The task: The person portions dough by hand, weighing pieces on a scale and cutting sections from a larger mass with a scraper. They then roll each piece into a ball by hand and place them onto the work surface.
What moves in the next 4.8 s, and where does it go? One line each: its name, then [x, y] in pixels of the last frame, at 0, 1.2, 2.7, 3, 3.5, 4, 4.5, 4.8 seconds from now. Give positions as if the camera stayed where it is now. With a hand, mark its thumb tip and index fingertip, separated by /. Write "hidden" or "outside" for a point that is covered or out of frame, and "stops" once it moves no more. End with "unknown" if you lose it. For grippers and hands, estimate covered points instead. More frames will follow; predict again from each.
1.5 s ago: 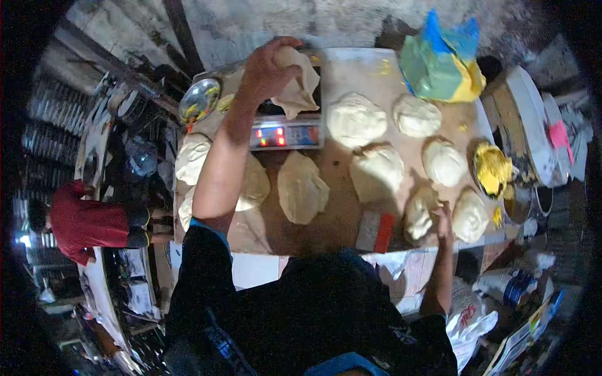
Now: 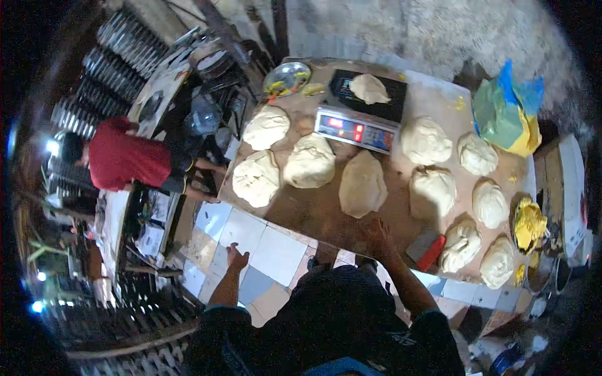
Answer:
large portion of pale dough: [362, 184] [362, 184] [365, 206] [368, 194] [339, 237] [363, 234] [371, 193] [347, 227]
left hand: [246, 251]/[236, 241] [313, 211]/[311, 199] [357, 189]/[345, 183] [394, 197]/[394, 175] [346, 231]/[342, 222] [351, 257]/[353, 243] [396, 197]/[396, 175] [354, 236]/[354, 218]
right hand: [369, 239]/[367, 229] [382, 153]/[390, 146] [380, 185]/[395, 178] [378, 207]/[395, 196] [348, 242]/[349, 234] [361, 269]/[361, 253] [374, 215]/[383, 206] [354, 230]/[356, 221]

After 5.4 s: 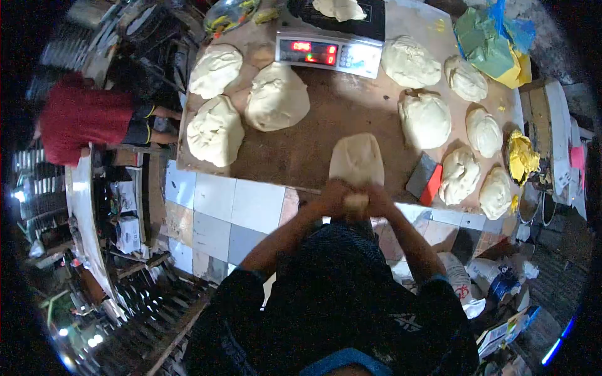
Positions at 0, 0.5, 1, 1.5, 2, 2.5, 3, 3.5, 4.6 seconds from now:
large portion of pale dough: [357, 171] [364, 113] [343, 155] [362, 149] [361, 116] [354, 129] [336, 162] [323, 178] [356, 111]
left hand: [353, 210]/[355, 191] [379, 91]/[373, 81] [356, 168]/[352, 148] [359, 190]/[360, 167] [367, 100]/[360, 87] [349, 122]/[340, 96] [347, 162]/[339, 132] [325, 170]/[313, 143] [354, 112]/[331, 89]
right hand: [356, 207]/[357, 187] [391, 110]/[397, 103] [362, 159]/[353, 139] [364, 185]/[360, 164] [363, 86]/[370, 86] [381, 105]/[375, 101] [343, 147]/[345, 135] [313, 151]/[316, 144] [379, 97]/[379, 96]

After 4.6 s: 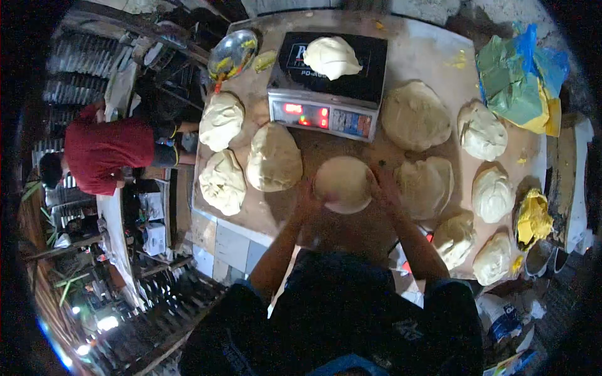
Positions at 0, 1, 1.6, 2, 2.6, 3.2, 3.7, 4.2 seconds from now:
large portion of pale dough: [343, 184] [341, 197] [190, 237] [178, 217] [207, 192] stops
large portion of pale dough: [222, 182] [222, 182] [222, 184] [184, 206] [266, 261] [334, 205] [331, 223] [311, 261]
left hand: [336, 191]/[318, 163] [325, 202]/[326, 188] [172, 237]/[190, 225] [162, 226]/[176, 207] [206, 190]/[183, 187] [329, 250]/[335, 225] [345, 246]/[345, 214] [303, 286]/[302, 266]
right hand: [370, 168]/[375, 161] [362, 184]/[363, 179] [226, 193]/[237, 184] [182, 212]/[186, 190] [307, 333]/[297, 316] [388, 200]/[366, 197] [332, 243]/[358, 217] [310, 277]/[314, 271]

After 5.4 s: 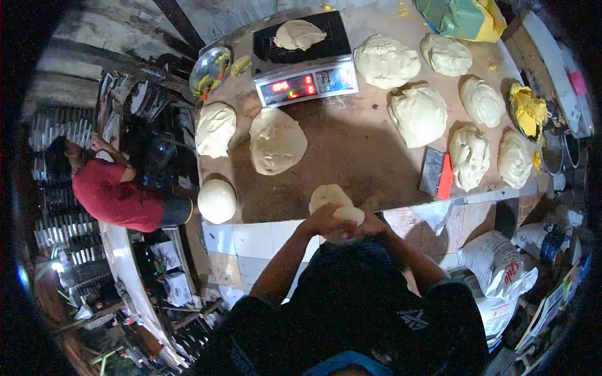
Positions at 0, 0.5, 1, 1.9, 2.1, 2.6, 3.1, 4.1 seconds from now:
large portion of pale dough: [337, 210] [358, 189] [360, 135] [358, 187] [358, 187] [360, 144] [345, 181] [361, 158]
left hand: [345, 224]/[336, 204] [357, 234]/[357, 213] [376, 129]/[363, 111] [356, 226]/[358, 205] [351, 205]/[346, 189] [384, 142]/[372, 120] [348, 189]/[343, 186] [360, 157]/[343, 135]
right hand: [353, 202]/[339, 201] [359, 232]/[359, 212] [378, 148]/[384, 139] [361, 224]/[358, 204] [367, 203]/[367, 186] [368, 152]/[376, 137] [345, 185]/[340, 177] [343, 144]/[339, 136]

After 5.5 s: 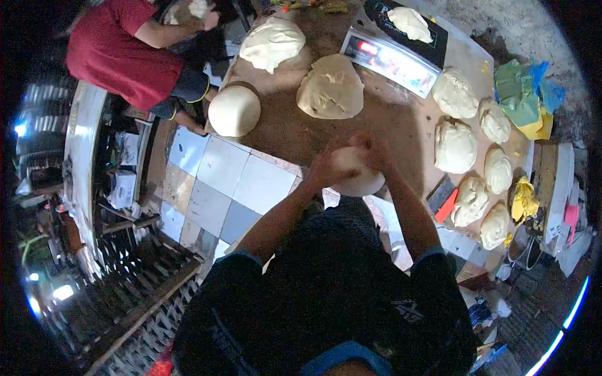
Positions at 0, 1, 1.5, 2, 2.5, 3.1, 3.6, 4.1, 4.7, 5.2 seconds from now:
large portion of pale dough: [357, 171] [211, 115] [237, 48] [261, 56] stops
large portion of pale dough: [273, 43] [270, 45] outside [379, 170] [393, 147] [351, 180] [377, 185] [401, 152] [388, 176] [386, 171]
left hand: [357, 173]/[343, 139] [184, 135]/[200, 116] [218, 46]/[231, 42] [255, 57]/[230, 50] [413, 175]/[426, 146] [364, 216]/[373, 189] [362, 215]/[371, 202] [424, 174]/[438, 147] [403, 181]/[389, 169] [390, 176]/[389, 161]
right hand: [359, 145]/[360, 146] [284, 29]/[287, 35] outside [395, 214]/[387, 202] [439, 174]/[435, 161] [359, 196]/[364, 186] [375, 217]/[378, 200] [402, 175]/[418, 168] [382, 185]/[388, 172] [393, 189]/[397, 178]

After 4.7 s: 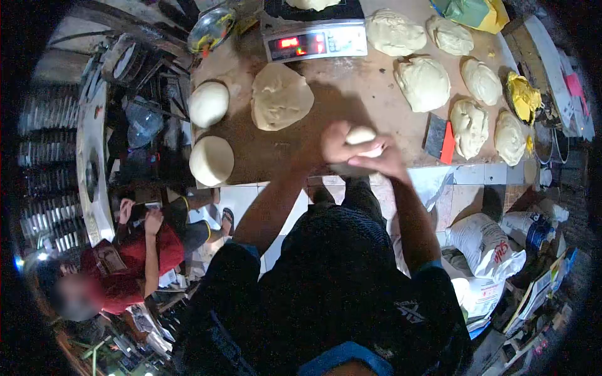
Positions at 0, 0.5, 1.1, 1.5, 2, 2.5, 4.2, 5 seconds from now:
large portion of pale dough: [360, 148] [369, 138] [374, 125] [375, 128] [368, 128] [372, 119] [329, 152] [207, 158]
left hand: [372, 145]/[356, 140] [367, 146]/[360, 132] [389, 126]/[379, 107] [381, 150]/[372, 136] [353, 116]/[349, 109] [364, 131]/[353, 100] [322, 145]/[308, 136] [202, 161]/[189, 157]
right hand: [353, 160]/[354, 145] [376, 157]/[377, 143] [380, 140]/[374, 134] [366, 150]/[364, 127] [374, 117]/[380, 106] [361, 80]/[356, 81] [344, 132]/[343, 136] [241, 140]/[246, 141]

